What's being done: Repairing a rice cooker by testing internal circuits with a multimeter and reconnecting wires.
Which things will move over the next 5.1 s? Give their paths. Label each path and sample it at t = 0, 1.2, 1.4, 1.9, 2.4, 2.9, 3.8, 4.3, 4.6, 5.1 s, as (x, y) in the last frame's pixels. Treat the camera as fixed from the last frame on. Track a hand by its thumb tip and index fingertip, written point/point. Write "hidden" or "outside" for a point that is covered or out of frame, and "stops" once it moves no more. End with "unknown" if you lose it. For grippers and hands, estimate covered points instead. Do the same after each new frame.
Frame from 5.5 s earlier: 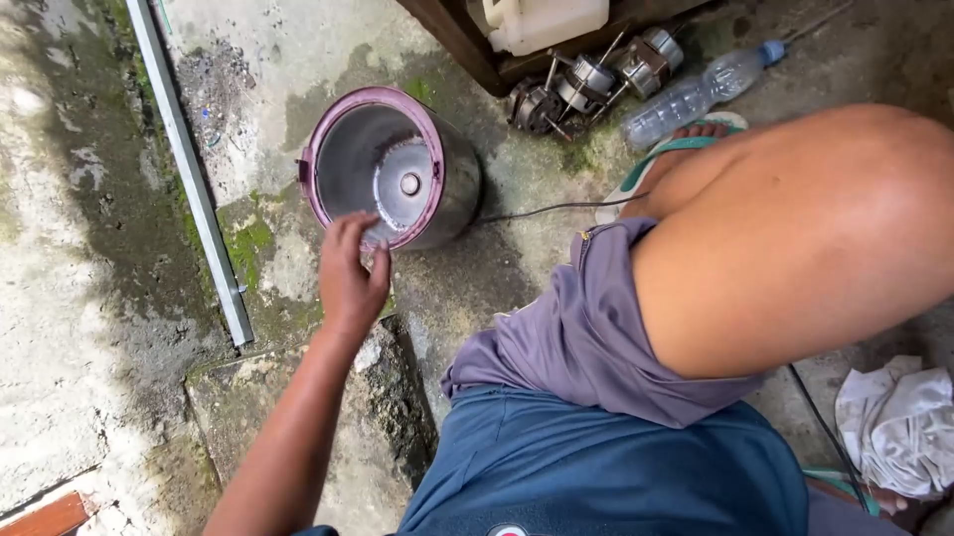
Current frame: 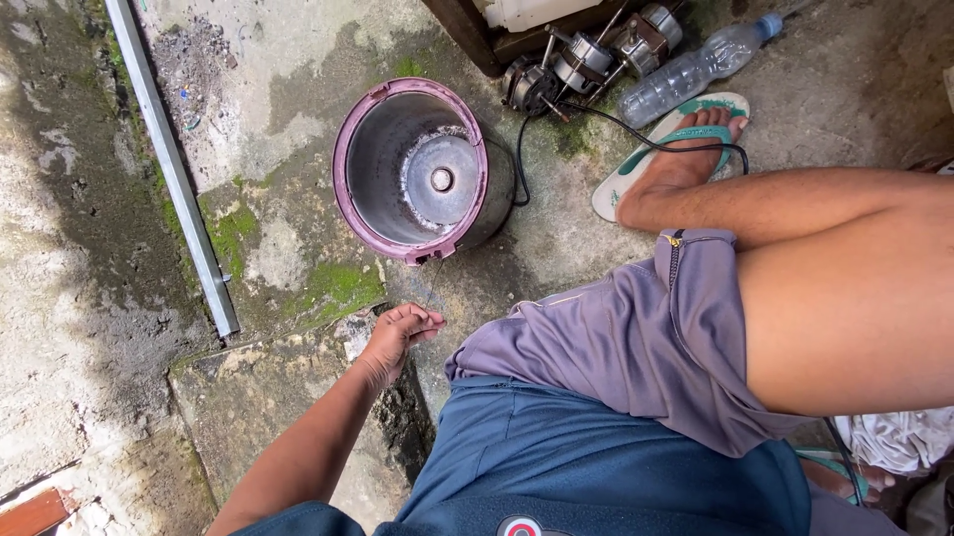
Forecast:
steel rice cooker body with pink rim: (423, 170) (430, 168) (433, 174) (493, 207) (558, 173) (696, 92) outside outside hidden hidden
left hand: (427, 319)/(427, 320) (417, 260)/(418, 242) (421, 264)/(420, 246) (480, 286)/(465, 262) (562, 258)/(526, 222) (693, 222)/(704, 88) unknown

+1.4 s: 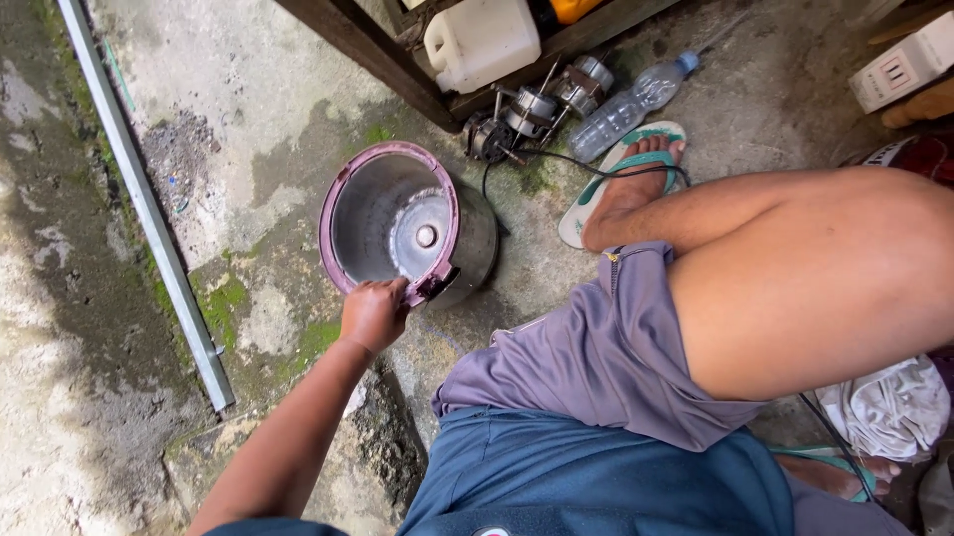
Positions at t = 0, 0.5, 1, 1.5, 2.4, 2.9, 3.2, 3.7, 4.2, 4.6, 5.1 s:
steel rice cooker body with pink rim: (407, 225) (460, 248) (505, 211) (596, 133) outside outside outside hidden hidden hidden hidden
left hand: (406, 310)/(403, 294) (458, 324)/(441, 302) (518, 286)/(481, 258) (603, 240)/(593, 130) outside unknown

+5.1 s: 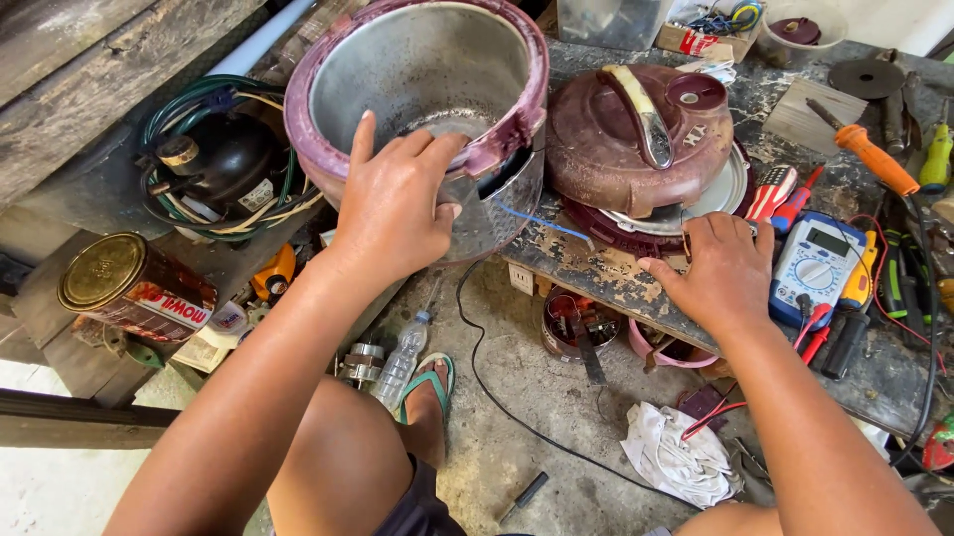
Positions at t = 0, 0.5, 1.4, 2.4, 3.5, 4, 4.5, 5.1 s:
steel rice cooker body with pink rim: (422, 119) (425, 111) (442, 106) (431, 126) stops
maroon lid cover with handle: (638, 136) (643, 123) (661, 113) (653, 133) stops
metal inner lid plate with maroon rim: (663, 213) (675, 194) (669, 189) (658, 198) (643, 213) stops
thin blue wire: (544, 223) (544, 223) (544, 223) (544, 223) (535, 174) (532, 170) (512, 161) (511, 166)
thin blue and brown lid wire: hidden hidden (657, 224) (632, 240) (634, 230) (628, 234) (620, 239) (592, 243)
left hand: (447, 210)/(460, 144) (453, 201)/(467, 135) (517, 134)/(542, 80) (540, 149)/(540, 113) (609, 222)/(612, 227) (588, 234)/(594, 235) (581, 218)/(585, 217) (573, 227)/(572, 231)
right hand: (645, 261)/(687, 231) (633, 241)/(678, 223) (641, 248)/(666, 213) (616, 263)/(639, 232) (644, 245)/(643, 228) (645, 239)/(646, 240) (624, 263)/(636, 226) (580, 283)/(592, 247)

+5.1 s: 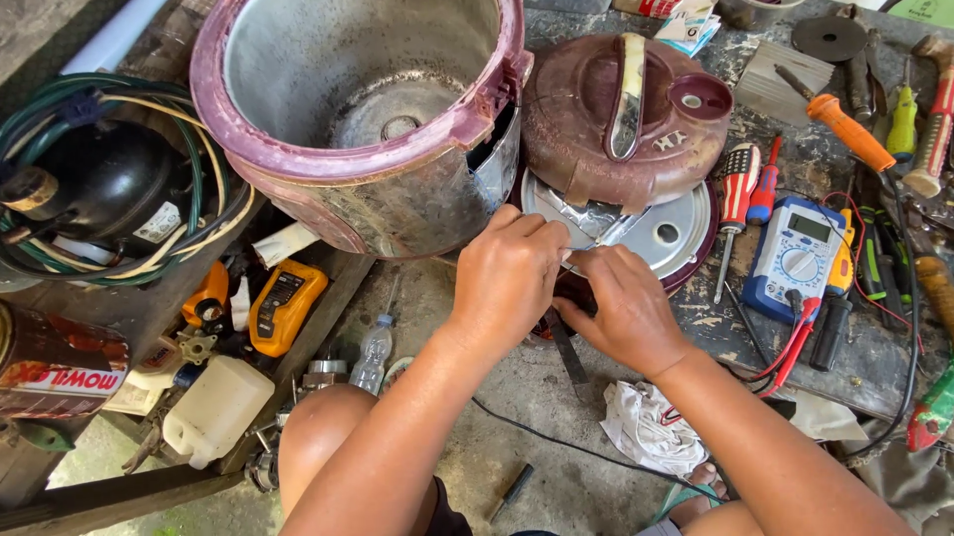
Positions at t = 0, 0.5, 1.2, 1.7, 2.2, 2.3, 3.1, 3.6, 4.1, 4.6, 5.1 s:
blue digital multimeter: (796, 259) (796, 259) (796, 259) (796, 259) (796, 259) (796, 259) (779, 258) (758, 282) (806, 266) (797, 277) (797, 277)
thin blue wire: (483, 201) (483, 200) (482, 210) (470, 203) (512, 203) (521, 203) (537, 204) (551, 184) (546, 191) (519, 206) (524, 204)
thin blue and brown lid wire: (572, 256) (568, 265) (574, 256) (578, 268) (622, 261) (631, 261) (635, 263) (636, 260) (643, 245) (624, 271) (609, 282)
left hand: (554, 247)/(554, 254) (543, 252)/(548, 252) (551, 253)/(560, 241) (548, 258)/(555, 250) (596, 273)/(600, 273) (606, 281)/(607, 279) (622, 260)/(626, 255) (628, 229)/(620, 232) (644, 239)/(642, 248) (614, 265)/(619, 266) (611, 277)/(608, 282)
right hand: (561, 298)/(572, 259) (585, 256)/(583, 260) (592, 246)/(597, 243) (606, 269)/(607, 263) (918, 213)/(910, 200) outside (742, 300)/(778, 282) (750, 336)/(776, 317) (759, 297)/(757, 283) (642, 282)/(639, 273) (622, 288)/(618, 282)

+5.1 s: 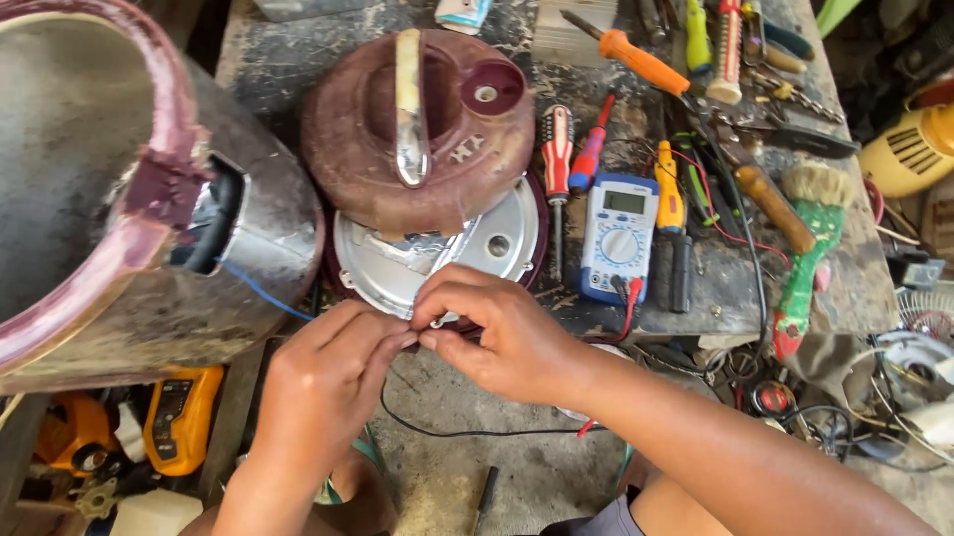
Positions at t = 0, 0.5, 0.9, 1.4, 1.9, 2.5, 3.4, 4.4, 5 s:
blue digital multimeter: (619, 238) (619, 238) (619, 238) (625, 230) (873, 155) (804, 191) (808, 198) stops
yellow screwdriver: (668, 189) (668, 189) (668, 189) (668, 189) (668, 189) (668, 189) (668, 189) (605, 177) (602, 190)
black-handled screwdriver: (680, 272) (680, 272) (680, 272) (680, 272) (680, 272) (680, 272) hidden hidden (610, 254)
thin blue wire: (268, 295) (272, 300) (251, 299) (265, 296) (262, 299) (248, 305) (243, 298) (269, 294) (275, 300)
thin blue and brown lid wire: (416, 329) (419, 309) (417, 310) (424, 301) (422, 303) (416, 299) (412, 298) (417, 310) (417, 310)
left hand: (403, 332)/(404, 337) (394, 326)/(404, 334) (387, 318)/(388, 320) (405, 301)/(408, 294) (408, 304)/(411, 297) (402, 316)/(402, 299) (394, 311)/(397, 295) (394, 293)/(396, 281) (385, 293)/(388, 282)
right hand: (423, 336)/(417, 331) (451, 321)/(448, 318) (606, 231)/(604, 213) (583, 283)/(590, 246) (849, 215)/(865, 160) (776, 245)/(802, 172) (629, 244)/(589, 226) (622, 235)/(605, 199) (627, 328)/(597, 284)

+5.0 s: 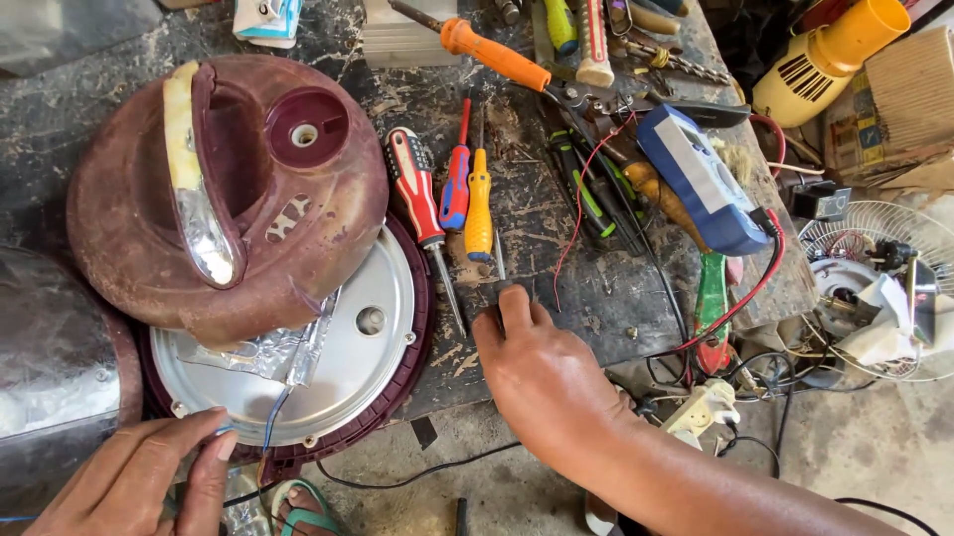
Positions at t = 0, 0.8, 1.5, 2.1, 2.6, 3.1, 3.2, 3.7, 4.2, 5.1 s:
black-handled screwdriver: (504, 287) (555, 306) stops
thin blue wire: (18, 520) outside outside outside outside outside outside outside outside outside
thin blue and brown lid wire: (270, 432) (255, 435) (212, 512) outside outside outside outside outside outside outside
left hand: (217, 427)/(219, 411) (226, 440)/(227, 426) outside outside outside outside outside outside outside outside
right hand: (541, 366)/(498, 324) (522, 175)/(519, 166) (500, 141)/(496, 160) (423, 298)/(407, 300) (328, 534)/(325, 512) outside outside (293, 528)/(289, 522) outside/(283, 527) outside

